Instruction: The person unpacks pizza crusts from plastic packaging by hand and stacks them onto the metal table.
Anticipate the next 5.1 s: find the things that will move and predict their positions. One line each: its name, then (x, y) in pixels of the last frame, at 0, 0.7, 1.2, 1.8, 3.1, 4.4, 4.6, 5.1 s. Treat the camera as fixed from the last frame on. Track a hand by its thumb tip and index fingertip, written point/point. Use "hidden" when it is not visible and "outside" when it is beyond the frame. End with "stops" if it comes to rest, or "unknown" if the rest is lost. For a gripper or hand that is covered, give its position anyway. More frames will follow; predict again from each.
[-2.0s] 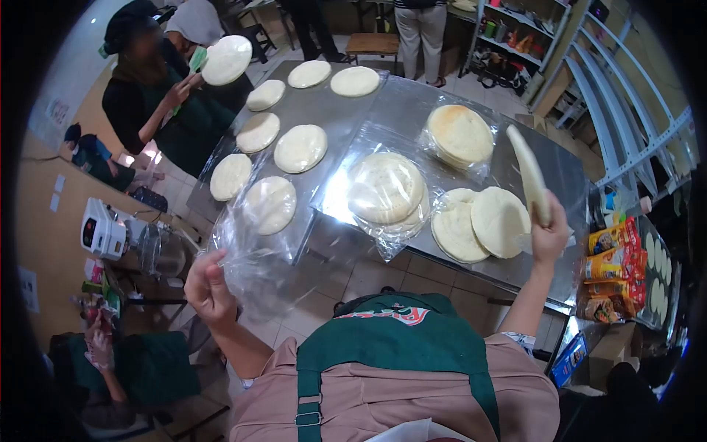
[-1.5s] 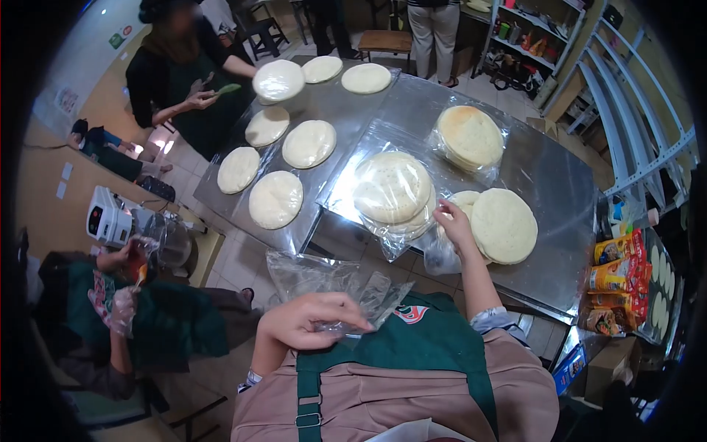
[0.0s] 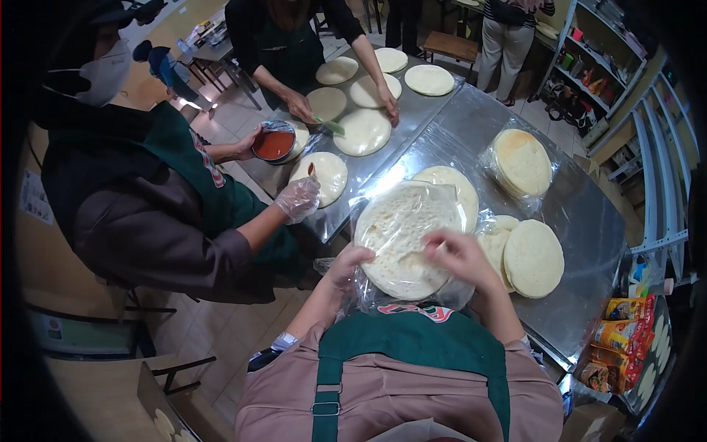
pale pizza crust: (407, 241) (403, 239) (409, 239) (462, 245) (403, 274) (412, 271) stops
bunch of clear plastic bags: (348, 282) (346, 279) (335, 271) (340, 262) (344, 275) (348, 271) (341, 272) (334, 275)
clear plastic bag: (407, 245) (406, 241) (409, 242) (483, 278) (412, 274) (418, 270) stops
small crumpled plastic scrap: (455, 293) (455, 281) (454, 273) hidden hidden hidden hidden hidden
left hand: (372, 254)/(386, 239) (363, 261)/(376, 237) (374, 263)/(383, 239) (384, 263)/(379, 234) (391, 258)/(396, 269) (409, 264)/(407, 278) (404, 263)/(405, 275) (401, 266)/(396, 277)
right hand: (430, 255)/(428, 238) (459, 206)/(462, 212) (456, 218)/(463, 222) (533, 267)/(526, 264) (419, 271)/(425, 239) (419, 271)/(420, 264) (418, 269)/(418, 264) (424, 272)/(425, 268)

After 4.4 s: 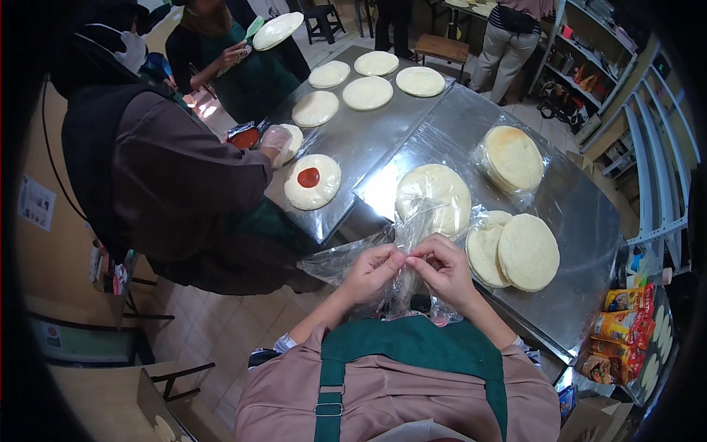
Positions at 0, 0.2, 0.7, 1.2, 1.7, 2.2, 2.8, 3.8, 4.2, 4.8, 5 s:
pale pizza crust: (407, 265) (407, 262) (406, 263) (410, 260) (402, 256) (405, 253) (425, 256) (432, 262) (451, 255) (576, 289) (576, 289)
bunch of clear plastic bags: (342, 265) (336, 267) (329, 269) (335, 255) (324, 266) (348, 287) (341, 273) (389, 286) (409, 228) (380, 226) (348, 245)
clear plastic bag: (411, 260) (409, 257) (410, 255) (413, 257) (411, 255) (396, 259) (425, 262) (467, 280) (443, 230) (393, 211) (355, 235)
small crumpled plastic scrap: hidden hidden hidden hidden hidden (470, 289) hidden hidden (501, 322) (508, 326) (452, 322)
left hand: (402, 256)/(401, 270) (397, 255)/(398, 268) (394, 258)/(390, 270) (409, 278)/(390, 266) (396, 273)/(386, 278) (354, 240)/(354, 255) (412, 301)/(406, 300) (369, 255)/(396, 226) (348, 199)/(369, 203) (320, 227)/(323, 218) (284, 260)/(288, 249)
right hand: (412, 263)/(413, 256) (411, 261)/(412, 256) (417, 264)/(418, 259) (413, 255)/(414, 252) (404, 271)/(404, 267) (440, 240)/(436, 233) (424, 249)/(435, 230) (497, 280)/(497, 258) (507, 300)/(505, 281) (543, 314)/(532, 309) (474, 306)/(466, 304)

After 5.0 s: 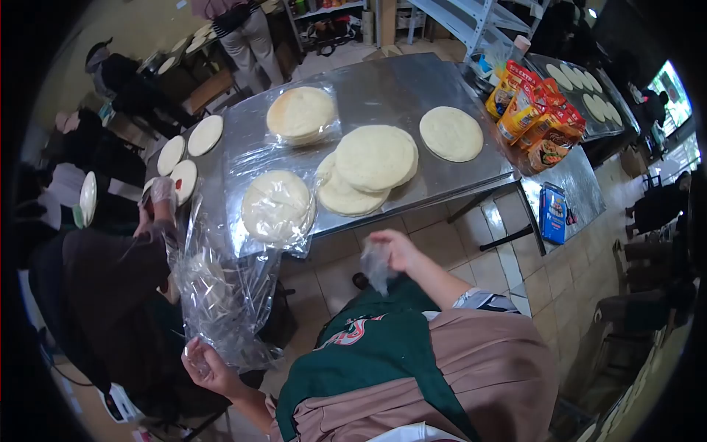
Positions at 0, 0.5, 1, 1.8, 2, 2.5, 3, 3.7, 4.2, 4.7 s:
browned pizza crust: (302, 112) (302, 112) (302, 112) (302, 112) (307, 93) (302, 204) (299, 211) (316, 172) (316, 195) (296, 233)
bunch of clear plastic bags: (224, 301) (257, 324) (273, 304) (320, 233) (321, 232) (328, 270) (352, 256) (331, 242) (335, 259) (323, 299)
clear plastic bag: (221, 290) (257, 319) hidden hidden hidden hidden hidden hidden hidden hidden
clear plastic bag: (304, 115) (304, 115) (304, 115) (304, 115) (308, 99) (298, 212) (299, 221) (317, 181) (317, 201) (301, 236)
small crumpled plastic scrap: (377, 263) (394, 307) (431, 181) (343, 129) (340, 98) hidden hidden hidden hidden (366, 170)
left hand: (202, 349)/(195, 340) (230, 383)/(223, 376) (283, 330)/(279, 302) (349, 259)/(354, 249) (326, 250)/(331, 242) (285, 226)/(302, 215) (267, 236)/(285, 214) (311, 214)/(316, 211) (299, 232)/(311, 217) (283, 278)/(298, 260)
right hand: (378, 236)/(372, 241) (393, 307)/(382, 309) (418, 160)/(419, 171) (327, 117)/(330, 118) (330, 83)/(331, 85) (364, 219)/(359, 219) (335, 149)/(331, 147) (345, 117)/(343, 114) (349, 156)/(339, 152) (366, 137)/(363, 146)

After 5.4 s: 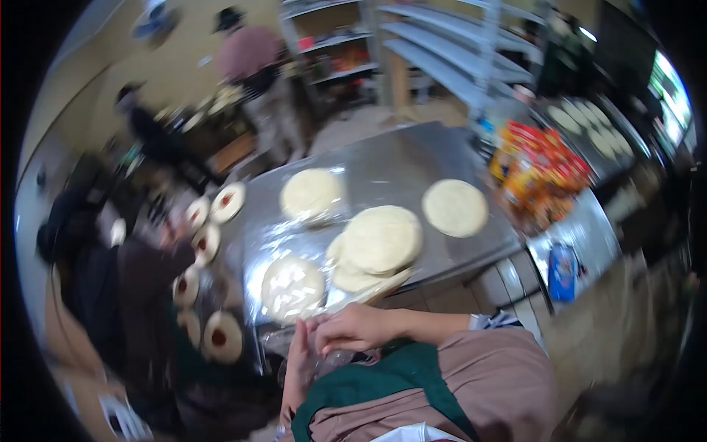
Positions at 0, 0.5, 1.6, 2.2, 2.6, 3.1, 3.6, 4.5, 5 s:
browned pizza crust: (370, 296) (356, 311) (354, 295) (377, 293) (411, 220) (464, 191) (406, 213) (434, 130) (426, 159)
bunch of clear plastic bags: (309, 348) (338, 330) (342, 309) (339, 298) (334, 285) (314, 283) (334, 287) (320, 278) (277, 352)
clear plastic bag: (353, 306) (350, 306) (344, 294) (365, 291) (389, 236) (422, 213) (374, 245) (339, 258) (305, 307)
small crumpled plastic scrap: hidden hidden hidden hidden hidden hidden hidden (455, 171) (375, 212)
left hand: (298, 323)/(331, 321) (320, 293)/(326, 309) (343, 291)/(345, 307) (368, 320)/(362, 326) (332, 287)/(328, 294) (281, 263)/(281, 269) (309, 248)/(307, 238) (257, 270)/(264, 259) (304, 345)/(311, 340)
right hand: (330, 348)/(328, 344) (364, 309)/(363, 306) (352, 275)/(352, 274) (370, 263)/(368, 262) (430, 217)/(433, 208) (492, 199)/(486, 174) (442, 210)/(431, 183) (460, 146)/(457, 145) (354, 201)/(355, 201)

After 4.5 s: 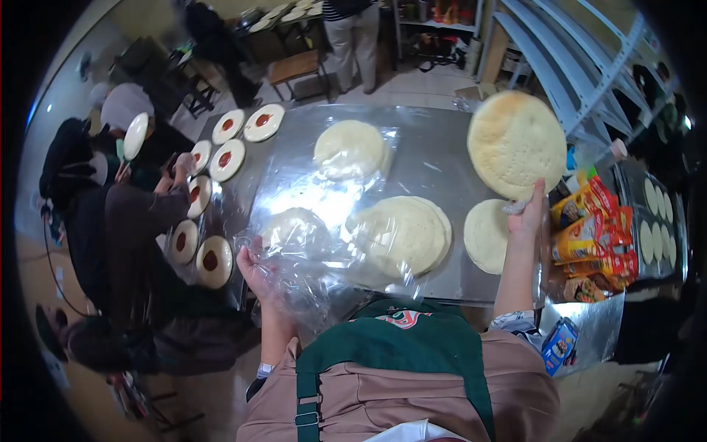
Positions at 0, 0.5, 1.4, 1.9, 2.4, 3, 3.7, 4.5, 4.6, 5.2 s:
browned pizza crust: (516, 146) (495, 164) stops
pale pizza crust: (350, 151) (350, 151) (331, 146) (277, 232) (270, 233) (256, 266) (238, 305) (256, 292) (260, 296) (350, 327)
bunch of clear plastic bags: (309, 276) (241, 330) (252, 373) (256, 380) (218, 396) (228, 362) (238, 357) (237, 345) (251, 344) (287, 344)
clear plastic bag: (342, 254) (287, 290) hidden hidden hidden hidden hidden hidden hidden hidden
clear plastic bag: (353, 155) (353, 155) (334, 150) (280, 235) (274, 236) (267, 264) (247, 305) (266, 292) (268, 295) (339, 314)
small crumpled plastic scrap: (516, 207) (410, 203) (367, 179) (325, 253) (306, 246) (266, 275) hidden hidden hidden hidden
left hand: (244, 245)/(255, 235) (269, 334)/(278, 329) (281, 376)/(282, 374) (268, 384)/(263, 377) (192, 384)/(172, 373) (232, 339)/(232, 326) (235, 335)/(249, 314) (244, 321)/(254, 307) (244, 308)/(254, 303) (336, 324)/(352, 315)
right hand: (536, 185)/(532, 178) (392, 181)/(395, 180) (366, 149)/(360, 150) (319, 233)/(312, 236) (297, 229)/(297, 229) (254, 251)/(259, 255) (252, 373)/(251, 368) (285, 309)/(286, 308) (279, 358)/(278, 355) (316, 435)/(319, 425)

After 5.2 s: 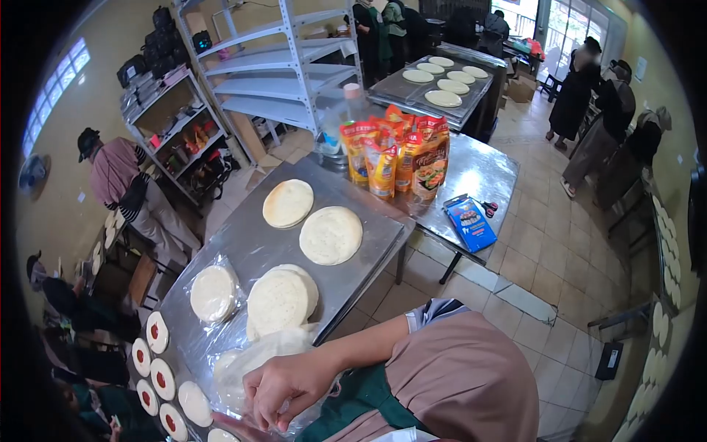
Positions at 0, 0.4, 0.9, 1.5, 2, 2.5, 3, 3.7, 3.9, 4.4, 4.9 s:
pale pizza crust: (268, 365) (289, 382) (271, 378) (221, 351) (241, 398) (259, 374) (229, 275) (264, 241) stops
pale pizza crust: (213, 294) (213, 294) (213, 294) (213, 294) (213, 294) (213, 294) (213, 294) (213, 294) (213, 294) (179, 359) outside
bunch of clear plastic bags: (271, 420) (298, 409) (297, 412) (270, 423) outside outside (220, 434) (240, 435) outside outside outside
clear plastic bag: (268, 370) (282, 387) (273, 386) (244, 366) (253, 396) (232, 397) (208, 397) (238, 431) hidden hidden hidden
clear plastic bag: (217, 295) (217, 295) (217, 295) (217, 295) (217, 295) (217, 295) (217, 295) (217, 295) (217, 295) (182, 360) outside
left hand: (274, 377)/(283, 366) (258, 408)/(265, 389) (270, 397)/(280, 403) (291, 416)/(287, 418) (223, 441)/(219, 410) (211, 438)/(209, 419) outside/(217, 435) (275, 431)/(283, 436) outside outside/(251, 426) outside/(258, 441)
right hand: (291, 429)/(286, 422) (286, 409)/(282, 401) (278, 378)/(274, 366) (242, 348)/(234, 333) (261, 365)/(241, 354) (273, 341)/(260, 339) (243, 252)/(238, 251) (239, 292)/(244, 289) (231, 294)/(235, 294) (199, 354)/(199, 351) (251, 412)/(244, 411)

